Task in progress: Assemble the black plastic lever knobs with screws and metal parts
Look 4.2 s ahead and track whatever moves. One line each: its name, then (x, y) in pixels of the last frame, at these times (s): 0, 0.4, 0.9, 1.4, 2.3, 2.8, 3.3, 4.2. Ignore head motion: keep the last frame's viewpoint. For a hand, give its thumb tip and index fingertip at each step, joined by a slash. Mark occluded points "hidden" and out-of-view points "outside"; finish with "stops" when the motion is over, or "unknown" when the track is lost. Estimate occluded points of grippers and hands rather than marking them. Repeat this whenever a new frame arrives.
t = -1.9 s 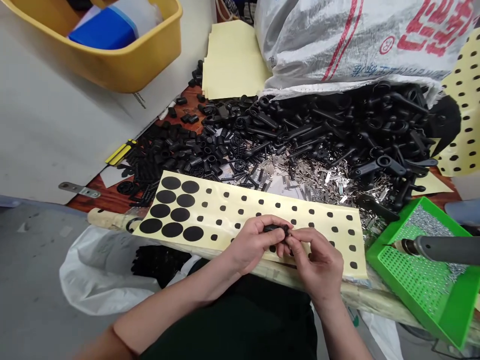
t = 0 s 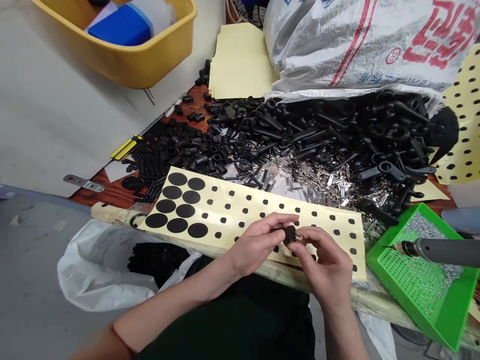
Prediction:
black plastic knob with metal prongs: (289, 234) (298, 232) (294, 231) (297, 236) (297, 241) (300, 245) stops
left hand: (291, 234)/(299, 222) (299, 237)/(296, 228) (300, 235)/(292, 229) (298, 239)/(296, 234) (299, 248)/(297, 240) (297, 249)/(298, 243) (293, 249)/(298, 247) (298, 250)/(298, 247)
right hand: (293, 242)/(298, 236) (305, 239)/(307, 227) (301, 239)/(302, 229) (305, 244)/(302, 228) (305, 243)/(303, 249) (317, 240)/(306, 245) (300, 253)/(301, 241) (303, 250)/(307, 241)

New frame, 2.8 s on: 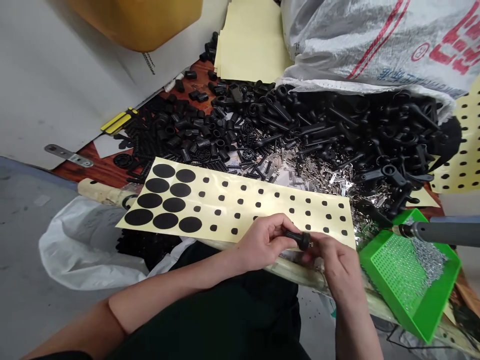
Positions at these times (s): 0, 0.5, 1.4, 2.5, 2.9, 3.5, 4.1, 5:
black plastic knob with metal prongs: (300, 240) (297, 239) (300, 240) (320, 240) (304, 224) (309, 226) (310, 228) (305, 217)
left hand: (297, 243)/(299, 237) (294, 243)/(299, 241) (299, 244)/(299, 241) (327, 244)/(321, 233) (316, 242)/(318, 219) (316, 237)/(305, 225) (312, 234)/(306, 228) (311, 220)/(301, 216)
right hand: (318, 236)/(305, 240) (301, 247)/(301, 236) (303, 245)/(308, 237) (331, 240)/(328, 240) (319, 231)/(317, 229) (320, 227)/(316, 224) (311, 235)/(312, 219) (313, 230)/(317, 215)

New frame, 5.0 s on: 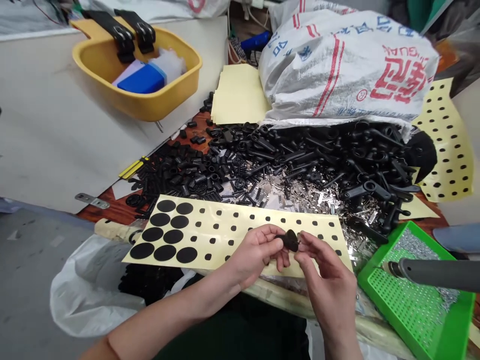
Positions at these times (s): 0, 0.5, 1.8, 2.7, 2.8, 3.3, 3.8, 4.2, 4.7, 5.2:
black plastic knob with metal prongs: (289, 240) (290, 237) hidden (321, 234) (312, 242) (303, 263) (321, 266) (313, 264) (308, 257) (306, 256)
black plastic lever arm with ring end: hidden hidden hidden (299, 206) (302, 250) (297, 269) (281, 263) (293, 264) stops
left hand: (291, 242)/(287, 239) (293, 242)/(289, 235) (293, 201)/(290, 196) (298, 180)/(292, 190) (305, 210)/(300, 225) (301, 248)/(301, 248) (300, 258)/(301, 251) (305, 272)/(310, 264) (303, 267)/(305, 243) (303, 265)/(309, 247)

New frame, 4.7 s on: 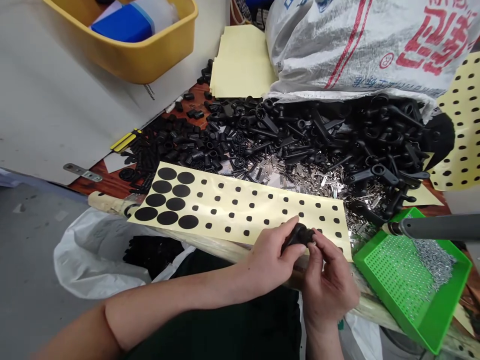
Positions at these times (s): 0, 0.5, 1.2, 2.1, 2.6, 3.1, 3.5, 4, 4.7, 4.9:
black plastic knob with metal prongs: (306, 236) (304, 235) (306, 243) (308, 242) (314, 240) (314, 243) (308, 239) (303, 234) (353, 255) (353, 256)
black plastic lever arm with ring end: (292, 239) (292, 239) (293, 247) (298, 253) (297, 258) (296, 260) (291, 257) (282, 243) (338, 272) (337, 272)
gray electric screwdriver: (449, 227) (449, 227) (449, 227) (449, 227) (449, 227) outside outside outside outside outside
left hand: (301, 245)/(304, 223) (301, 243)/(308, 226) (306, 251)/(314, 240) (314, 242)/(311, 239) (323, 247)/(317, 243) (319, 249)/(314, 252) (315, 245)/(310, 239) (309, 239)/(299, 246) (367, 262)/(354, 248) (364, 263)/(351, 247)

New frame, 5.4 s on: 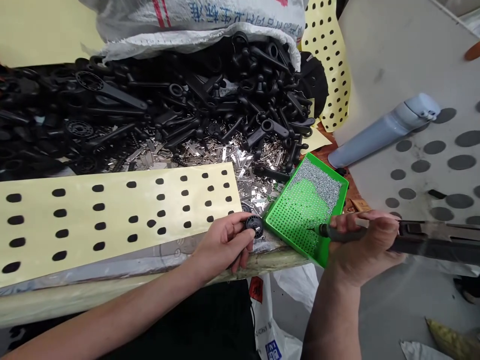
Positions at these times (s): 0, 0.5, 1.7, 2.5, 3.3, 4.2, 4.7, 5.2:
black plastic lever arm with ring end: (240, 250) (241, 243) (239, 236) (242, 233) (242, 236) stops
gray electric screwdriver: (405, 237) hidden (306, 259) hidden (415, 260) (408, 264) (408, 262) (417, 268)
left hand: (258, 233)/(260, 220) (259, 231)/(258, 214) (252, 233)/(255, 231) (254, 235)/(258, 222) (255, 236)/(257, 220) (256, 238)/(259, 222) stops

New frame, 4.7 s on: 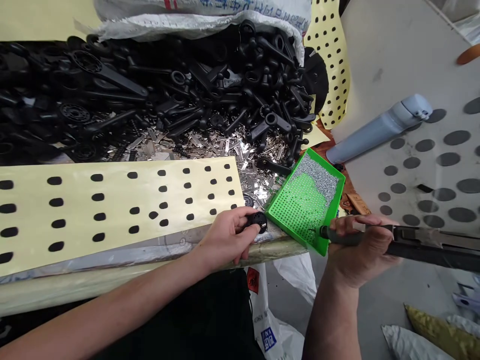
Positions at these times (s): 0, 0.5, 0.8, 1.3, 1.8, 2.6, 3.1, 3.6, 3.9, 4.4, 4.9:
black plastic knob with metal prongs: (259, 222) (259, 222) (260, 221) (260, 223) (259, 223) (258, 222) (264, 226) (224, 232) (189, 243) (149, 252) (109, 257)
black plastic lever arm with ring end: (247, 227) (247, 227) (247, 227) (248, 228) (246, 227) (247, 230) (251, 230) (208, 247) (172, 264) (131, 272) (87, 280)
gray electric screwdriver: (403, 242) (412, 246) (401, 238) (405, 242) (357, 237) (325, 221) (365, 223) (355, 174) stops
left hand: (259, 228)/(261, 214) (260, 228)/(262, 215) (259, 228)/(262, 216) (259, 227)/(263, 216) (258, 228)/(263, 217) (255, 233)/(261, 230) (262, 234)/(272, 227) (226, 260)/(230, 215) (193, 266)/(209, 227) (155, 278)/(177, 242) (110, 286)/(138, 235)
right hand: (378, 226)/(366, 225) (417, 239)/(384, 227) (384, 224)/(368, 222) (393, 232)/(374, 224) (426, 247)/(340, 227) (306, 205)/(305, 208) (430, 238)/(343, 210) unknown

